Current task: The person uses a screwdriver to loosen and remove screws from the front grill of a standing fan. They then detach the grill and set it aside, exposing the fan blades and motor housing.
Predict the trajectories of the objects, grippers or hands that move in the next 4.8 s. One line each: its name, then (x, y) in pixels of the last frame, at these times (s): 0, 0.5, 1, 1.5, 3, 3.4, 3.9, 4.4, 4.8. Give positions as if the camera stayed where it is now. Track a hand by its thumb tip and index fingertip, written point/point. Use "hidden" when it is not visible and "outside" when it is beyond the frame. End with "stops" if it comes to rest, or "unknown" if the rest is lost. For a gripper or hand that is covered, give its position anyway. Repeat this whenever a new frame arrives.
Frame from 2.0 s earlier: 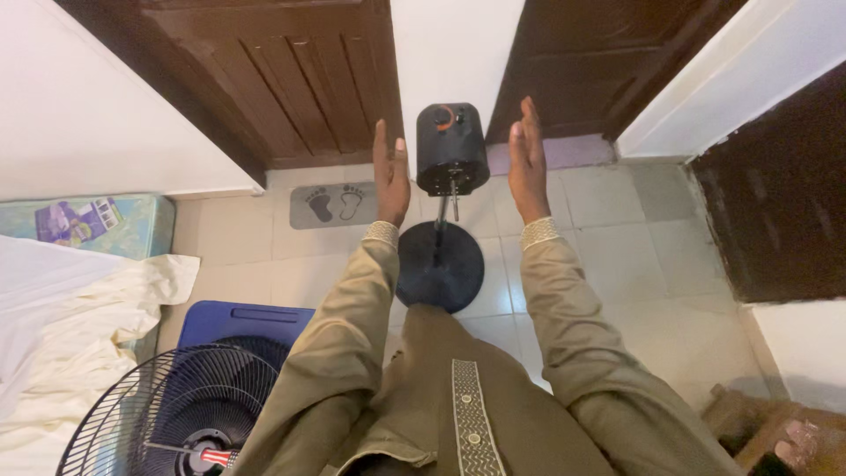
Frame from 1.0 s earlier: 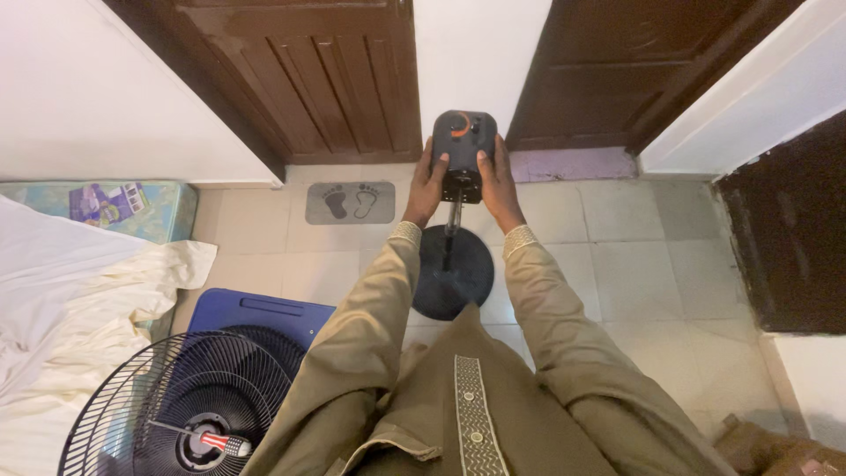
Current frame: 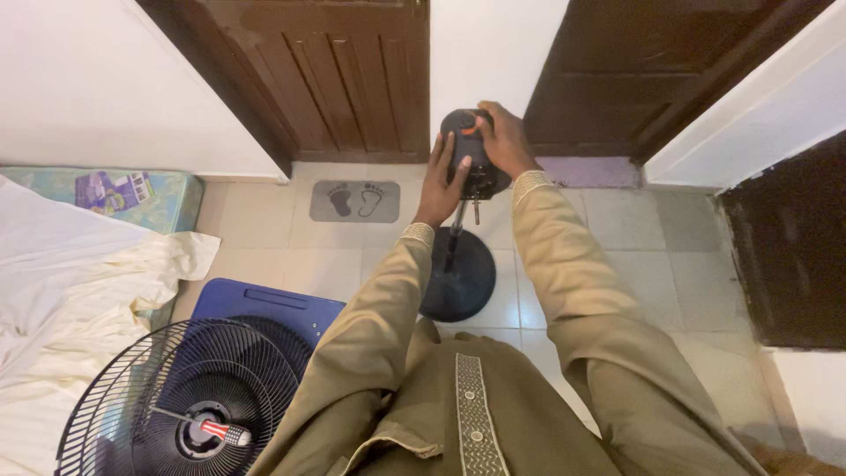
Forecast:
left hand: (468, 161)/(450, 132) (468, 159)/(458, 132) (466, 157)/(455, 131) (442, 189)/(436, 180) (471, 195)/(468, 184) (480, 197)/(473, 181) (476, 195)/(468, 182) (477, 194)/(462, 178) (445, 162)/(436, 148)
right hand: (475, 117)/(479, 102) (480, 113)/(488, 108) (483, 109)/(489, 113) (488, 189)/(487, 197) (469, 193)/(472, 197) (477, 192)/(468, 196) (474, 193)/(475, 193) (483, 191)/(479, 193) (512, 145)/(513, 131)

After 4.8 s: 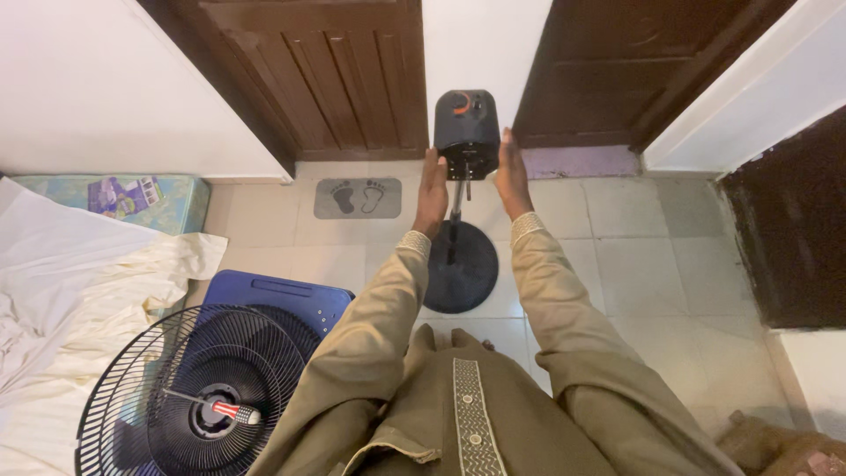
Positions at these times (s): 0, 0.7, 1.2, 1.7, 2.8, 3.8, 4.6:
left hand: (440, 160)/(433, 147) (437, 163)/(428, 148) (419, 152)/(418, 139) (432, 152)/(430, 143) (431, 152)/(436, 148) (476, 173)/(462, 134) (478, 176)/(468, 137)
right hand: (506, 142)/(508, 128) (501, 150)/(500, 135) (515, 145)/(507, 132) (510, 149)/(503, 138) (517, 154)/(507, 144) (473, 124)/(463, 102) (467, 116)/(469, 108)

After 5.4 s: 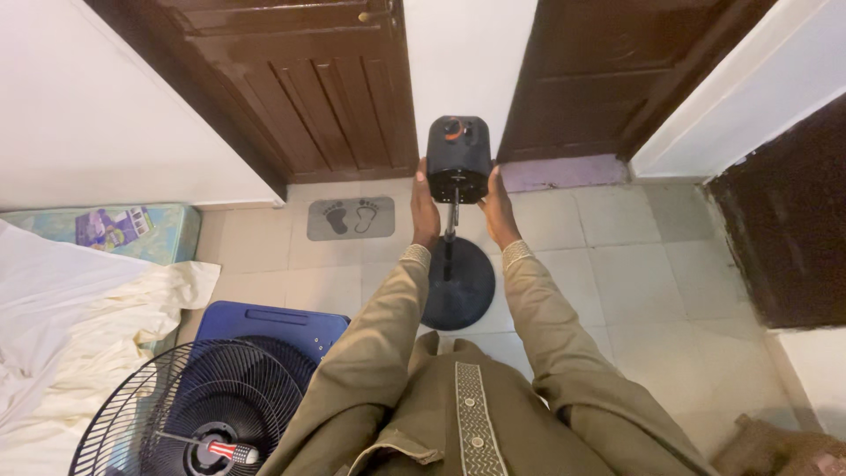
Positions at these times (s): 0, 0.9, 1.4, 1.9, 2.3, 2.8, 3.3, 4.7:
left hand: (418, 174)/(424, 157) (415, 192)/(424, 180) (433, 203)/(434, 196) (437, 205)/(449, 204) (441, 204)/(452, 201) (443, 206)/(451, 199) (444, 205)/(452, 198) (415, 187)/(418, 171)
right hand: (500, 172)/(492, 162) (488, 193)/(486, 200) (469, 202)/(456, 213) (467, 203)/(459, 212) (461, 206)/(464, 213) (460, 206)/(466, 214) (461, 207)/(466, 212) (504, 174)/(495, 157)

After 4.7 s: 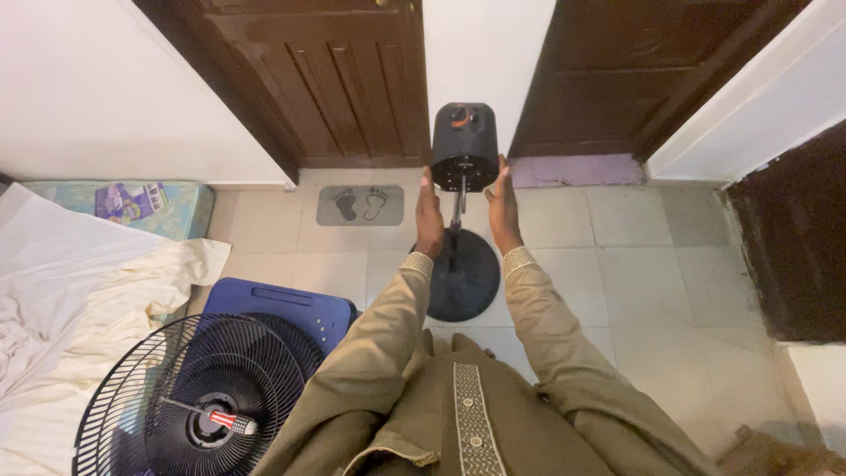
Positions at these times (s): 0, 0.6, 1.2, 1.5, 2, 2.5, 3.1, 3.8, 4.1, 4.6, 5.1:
screwdriver with red and white flag handle: (213, 415) (213, 415) (213, 415) (213, 415) (213, 415) (213, 415) (201, 427) (206, 316) (214, 331) (224, 292) (380, 220)
black wire fan grill with center hole: (192, 409) (192, 409) (192, 409) (192, 409) (192, 409) (192, 409) (192, 409) (192, 409) outside (77, 469) (212, 307)
left hand: (423, 183)/(425, 168) (420, 182)/(424, 168) (425, 202)/(431, 189) (407, 278)/(411, 266) (307, 399)/(313, 375) outside (167, 471)/(190, 444) outside outside outside (107, 355)/(118, 343)
right hand: (513, 174)/(504, 156) (513, 175)/(500, 160) (485, 202)/(495, 192) (486, 214)/(466, 222) (350, 302)/(348, 307) (234, 408)/(239, 407) (212, 442)/(210, 418) (206, 339)/(203, 321) (213, 356)/(216, 333) (219, 323)/(227, 304) (357, 255)/(362, 228)

